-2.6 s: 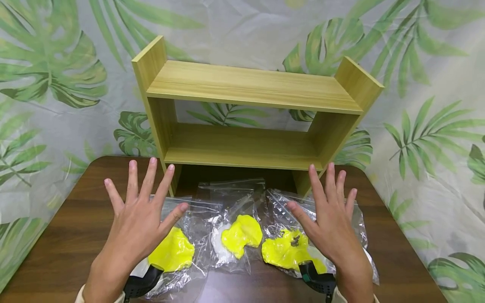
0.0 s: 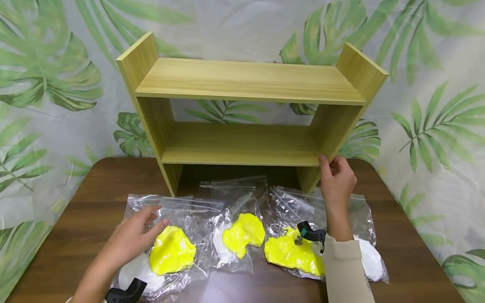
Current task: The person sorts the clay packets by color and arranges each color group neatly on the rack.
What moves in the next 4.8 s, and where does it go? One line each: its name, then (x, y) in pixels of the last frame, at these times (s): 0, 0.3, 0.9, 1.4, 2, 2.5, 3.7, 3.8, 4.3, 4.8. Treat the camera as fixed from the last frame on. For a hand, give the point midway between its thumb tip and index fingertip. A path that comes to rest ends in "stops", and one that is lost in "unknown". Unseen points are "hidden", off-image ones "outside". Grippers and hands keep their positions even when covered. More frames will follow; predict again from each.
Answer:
oval yellow clay in clear zip bag: (173, 250) (173, 250) (172, 251) (173, 250) (173, 248) (171, 245) (168, 230) (169, 229) (175, 219) (180, 189)
left hand: (171, 212) (168, 219) (164, 234) (169, 232) (171, 230) (171, 223) (168, 208) (167, 207) (169, 196) (165, 169)

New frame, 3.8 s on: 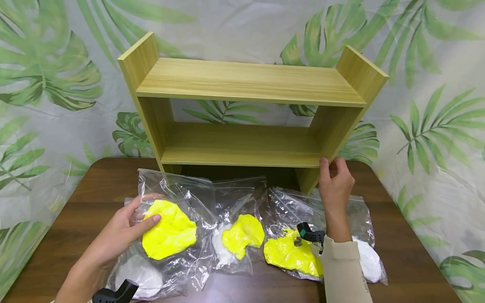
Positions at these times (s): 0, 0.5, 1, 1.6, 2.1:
oval yellow clay in clear zip bag: (169, 230) (176, 219) (181, 189) (185, 153) (183, 107)
left hand: (167, 207) (169, 197) (166, 169) (166, 129) (161, 87)

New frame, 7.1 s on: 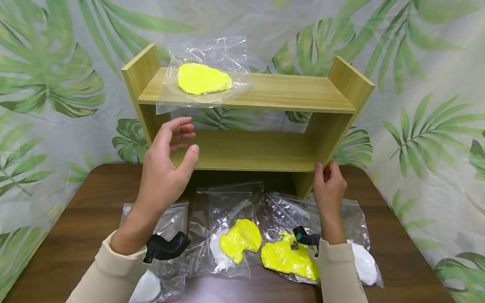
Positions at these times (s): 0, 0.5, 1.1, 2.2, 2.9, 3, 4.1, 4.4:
notched yellow clay in clear zip bag: (240, 239) (240, 239) (240, 239) (240, 239) (240, 239) (240, 239) (227, 239) (224, 239)
left hand: (199, 133) (206, 168) (204, 187) (208, 221) (210, 225) (214, 227) (205, 234) (207, 227)

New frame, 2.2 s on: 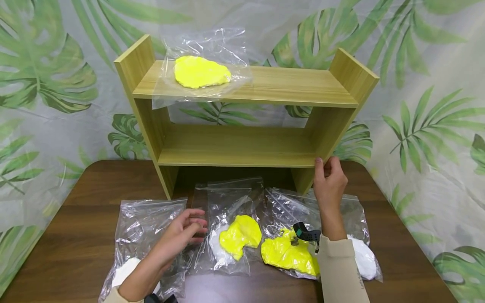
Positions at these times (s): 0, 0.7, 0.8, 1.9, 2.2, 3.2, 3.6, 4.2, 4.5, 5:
notched yellow clay in clear zip bag: (240, 236) (240, 236) (240, 236) (226, 237) (224, 236) (220, 237) (219, 238) (220, 237) stops
left hand: (207, 218) (210, 223) (213, 224) (205, 231) (206, 225) (218, 229) (217, 228) (219, 229) stops

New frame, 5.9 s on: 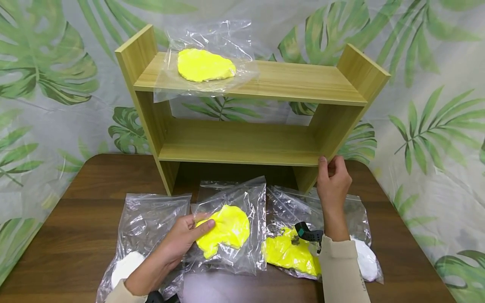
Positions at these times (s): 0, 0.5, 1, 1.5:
notched yellow clay in clear zip bag: (224, 230) (228, 229) (233, 213) (235, 203)
left hand: (219, 220) (224, 216) (230, 204) (232, 193)

